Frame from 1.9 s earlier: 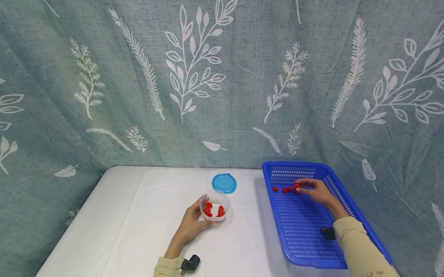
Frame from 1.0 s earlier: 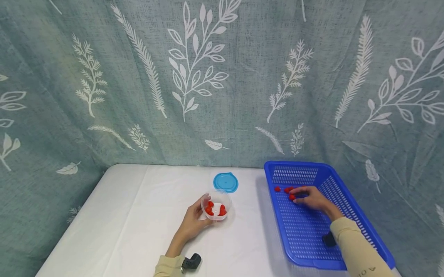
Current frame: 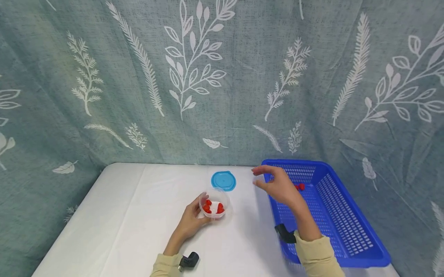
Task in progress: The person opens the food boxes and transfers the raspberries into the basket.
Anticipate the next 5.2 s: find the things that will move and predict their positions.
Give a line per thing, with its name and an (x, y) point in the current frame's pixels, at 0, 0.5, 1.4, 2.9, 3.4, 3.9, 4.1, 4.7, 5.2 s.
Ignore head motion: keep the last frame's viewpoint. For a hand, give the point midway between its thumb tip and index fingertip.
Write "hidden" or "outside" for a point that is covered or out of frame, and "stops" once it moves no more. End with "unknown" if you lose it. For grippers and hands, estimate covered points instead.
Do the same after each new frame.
red raspberry: hidden hidden hidden (216, 204) (216, 198) (245, 188) (260, 180) (288, 164) (281, 185)
right hand: (257, 176) (221, 205) (217, 209) (217, 201) (220, 194) (248, 186) (263, 178) (288, 163) (283, 185)

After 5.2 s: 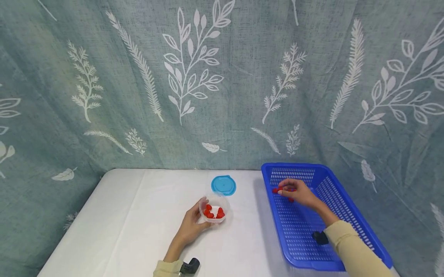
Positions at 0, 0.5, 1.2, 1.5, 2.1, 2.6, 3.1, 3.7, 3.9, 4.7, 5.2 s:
red raspberry: (280, 189) (278, 199) stops
right hand: (282, 188) (280, 199) (281, 194) (283, 175) (250, 182) (223, 205) (218, 210) stops

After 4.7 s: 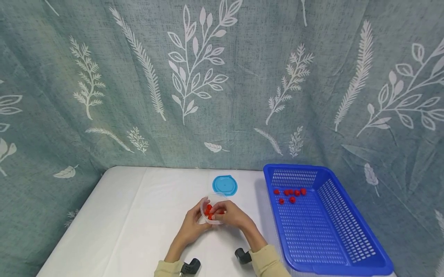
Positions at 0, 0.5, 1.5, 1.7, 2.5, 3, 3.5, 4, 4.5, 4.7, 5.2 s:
red raspberry: hidden (217, 213) (221, 206) (227, 207) (275, 184) (286, 194) (289, 207) stops
right hand: (218, 214) (219, 211) (225, 204) (230, 205) (277, 184) (288, 194) (291, 206) (291, 204) (289, 188) (283, 180) (252, 191)

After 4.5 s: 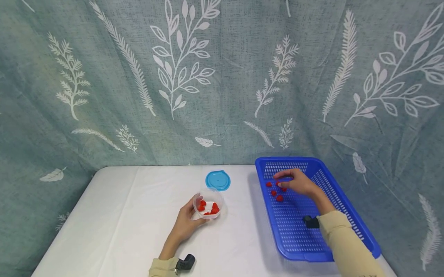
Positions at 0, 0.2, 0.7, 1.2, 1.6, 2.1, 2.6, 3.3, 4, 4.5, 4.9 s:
right hand: (280, 181) (273, 173) (242, 185) (221, 199) (218, 202) (217, 207) (216, 209) (215, 209) (213, 208) (212, 204) (214, 201)

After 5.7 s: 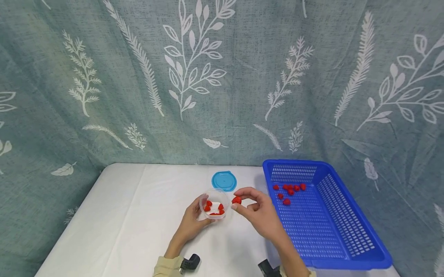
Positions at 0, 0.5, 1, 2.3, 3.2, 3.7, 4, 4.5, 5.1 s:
red raspberry: (237, 200) (285, 176) (299, 172) (300, 198) stops
right hand: (238, 197) (284, 176) (298, 172) (301, 197) (275, 163) (234, 184) (225, 199) (224, 201) (223, 203)

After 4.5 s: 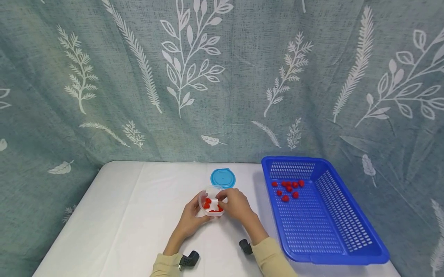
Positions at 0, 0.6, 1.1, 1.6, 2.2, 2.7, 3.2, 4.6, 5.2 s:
red raspberry: (220, 207) (218, 206) (218, 205) (218, 207) (217, 206) (217, 203) (217, 201) (289, 157) (302, 176)
right hand: (223, 198) (222, 200) (222, 201) (221, 203) (220, 204) (219, 203) (220, 200) (292, 157) (304, 176)

